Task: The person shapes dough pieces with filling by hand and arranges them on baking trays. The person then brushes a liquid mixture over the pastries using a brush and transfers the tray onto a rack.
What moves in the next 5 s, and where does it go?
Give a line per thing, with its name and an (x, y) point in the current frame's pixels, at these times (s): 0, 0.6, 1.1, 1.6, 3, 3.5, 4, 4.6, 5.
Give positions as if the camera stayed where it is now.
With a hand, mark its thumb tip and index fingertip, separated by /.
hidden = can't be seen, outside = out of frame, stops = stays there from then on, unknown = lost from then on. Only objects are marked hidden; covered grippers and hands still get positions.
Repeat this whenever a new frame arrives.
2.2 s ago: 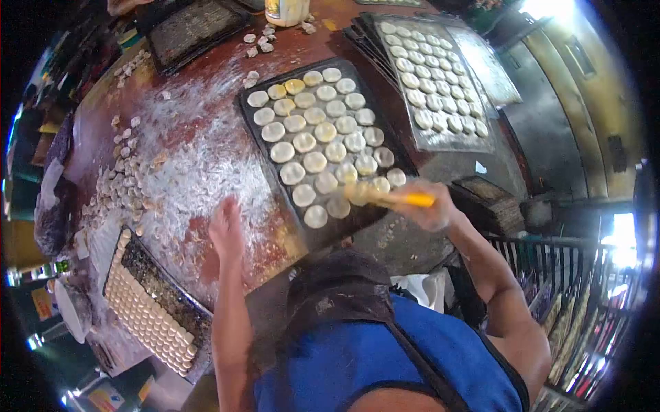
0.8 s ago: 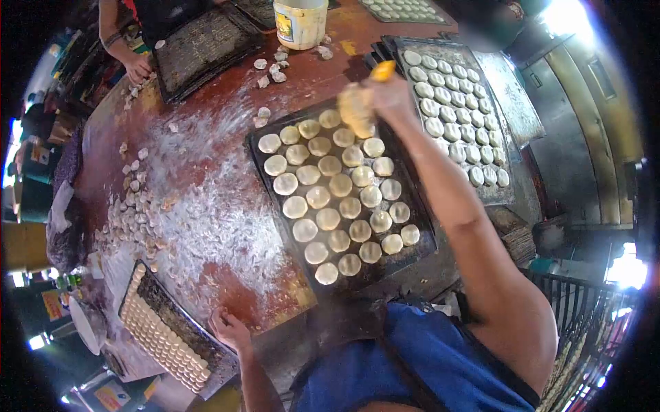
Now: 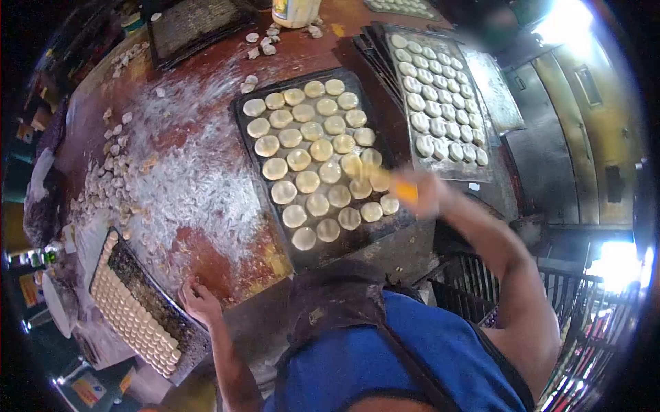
pastry brush with orange handle: (377, 178) (447, 91) (492, 164) (486, 116) (417, 127) (495, 135) outside outside outside
left hand: (194, 286)/(191, 280) (290, 229)/(286, 225) (418, 174)/(414, 173) (429, 181)/(422, 176) (419, 183)/(412, 180) (421, 182)/(411, 175) (398, 208)/(383, 199) (363, 206)/(357, 193) (382, 142)/(373, 136)
right hand: (394, 201)/(387, 177) (463, 64)/(462, 69) (511, 163)/(508, 152) (504, 105)/(500, 106) (457, 124)/(444, 114) (513, 140)/(510, 131) outside (478, 54)/(476, 63) (495, 150)/(486, 161)

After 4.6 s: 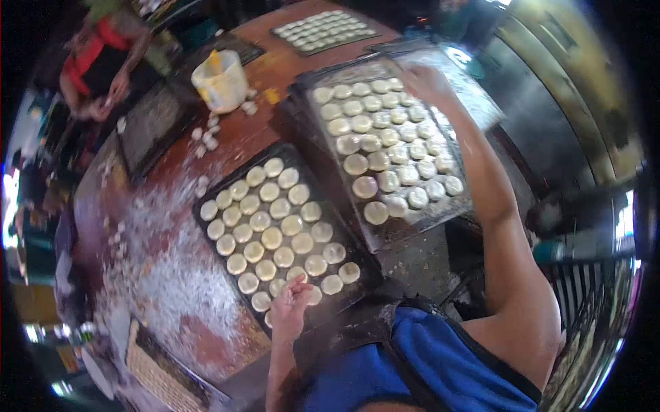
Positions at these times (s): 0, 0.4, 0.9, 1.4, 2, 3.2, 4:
silver baking tray of round pastries: (387, 149) (382, 149) (518, 210) (619, 270) hidden hidden hidden
left hand: (306, 292)/(302, 278) (329, 212)/(322, 204) (432, 177)/(435, 186) (605, 190)/(602, 198) unknown
right hand: (399, 73)/(405, 83) (463, 174)/(458, 187) (534, 308)/(517, 306) (603, 335)/(604, 317) unknown

